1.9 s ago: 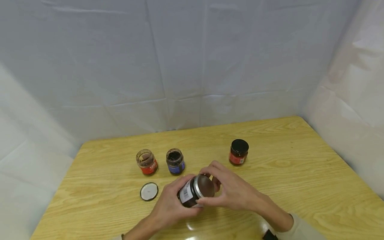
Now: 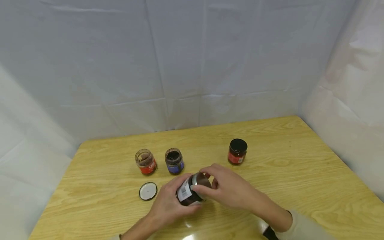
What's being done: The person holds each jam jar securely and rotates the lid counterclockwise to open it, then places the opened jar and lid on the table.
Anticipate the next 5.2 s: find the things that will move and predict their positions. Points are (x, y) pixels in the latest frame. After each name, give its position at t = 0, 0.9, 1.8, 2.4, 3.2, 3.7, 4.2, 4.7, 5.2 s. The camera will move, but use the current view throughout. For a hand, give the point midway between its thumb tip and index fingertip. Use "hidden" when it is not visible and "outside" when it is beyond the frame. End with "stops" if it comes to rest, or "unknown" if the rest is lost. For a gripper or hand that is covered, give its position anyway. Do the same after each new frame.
silver metal jar lid: (202, 185) (202, 187) (201, 186) (201, 190) (201, 189) (200, 191) (201, 191) (202, 189) (201, 193)
right hand: (191, 177) (193, 182) (192, 180) (191, 187) (191, 187) (192, 188) (191, 189) (192, 185) (191, 192)

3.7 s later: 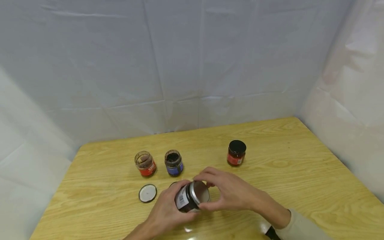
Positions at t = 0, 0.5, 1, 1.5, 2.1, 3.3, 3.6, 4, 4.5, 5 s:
dark jam jar with white label: (188, 198) (188, 198) (189, 197) (188, 200) (189, 199) (189, 200) (190, 200) (190, 201) (190, 197) (193, 191)
silver metal jar lid: (200, 193) (201, 192) (201, 190) (201, 194) (201, 193) (202, 194) (202, 195) (202, 196) (207, 186) (216, 180)
right hand: (191, 189) (190, 190) (192, 186) (191, 193) (190, 190) (190, 192) (191, 193) (191, 195) (197, 184) (206, 177)

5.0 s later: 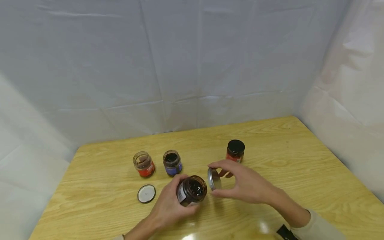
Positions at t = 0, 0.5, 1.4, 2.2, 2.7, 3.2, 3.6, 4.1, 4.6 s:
dark jam jar with white label: (191, 191) (194, 186) (201, 174) (203, 167) (204, 165) (203, 163) stops
silver metal jar lid: (214, 180) (224, 174) (233, 173) stops
left hand: (191, 189) (193, 183) (198, 171) (199, 164) (200, 162) (199, 160) (200, 159) (199, 157) (206, 159)
right hand: (205, 177) (214, 171) (224, 171) stops

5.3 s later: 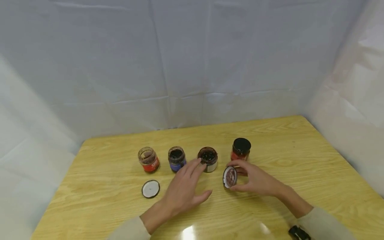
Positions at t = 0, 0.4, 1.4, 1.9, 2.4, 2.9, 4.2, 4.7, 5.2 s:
silver metal jar lid: (230, 177) (223, 180) (217, 184) stops
left hand: (204, 176) (205, 184) (201, 188) (200, 188) (200, 188) (199, 189) (207, 171) (216, 164) (219, 157)
right hand: (222, 174) (216, 177) (213, 182) (212, 182) (211, 182) (211, 181) (230, 164) (241, 152) (247, 149)

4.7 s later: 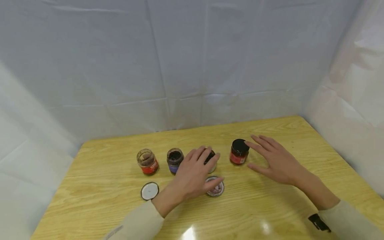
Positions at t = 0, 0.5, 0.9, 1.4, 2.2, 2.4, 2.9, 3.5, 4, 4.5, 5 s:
left hand: (215, 165) (218, 158) (221, 155) (223, 152) (229, 145) (230, 145) (229, 144) (231, 145) (231, 150) (234, 151) (234, 151)

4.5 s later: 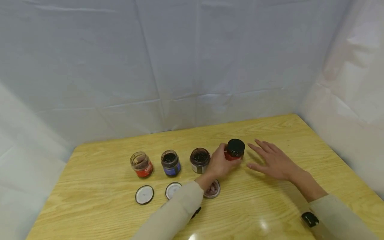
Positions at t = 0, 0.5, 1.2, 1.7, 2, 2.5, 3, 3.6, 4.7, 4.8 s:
red-labelled jam jar with black lid: (235, 151) (235, 151) (234, 155) (232, 158) (225, 162) (214, 174) (203, 179) (195, 185) (195, 190) (194, 190)
left hand: (229, 151) (230, 151) (230, 155) (229, 158) (223, 161) (211, 172) (200, 178) (192, 186) (191, 190) (191, 191)

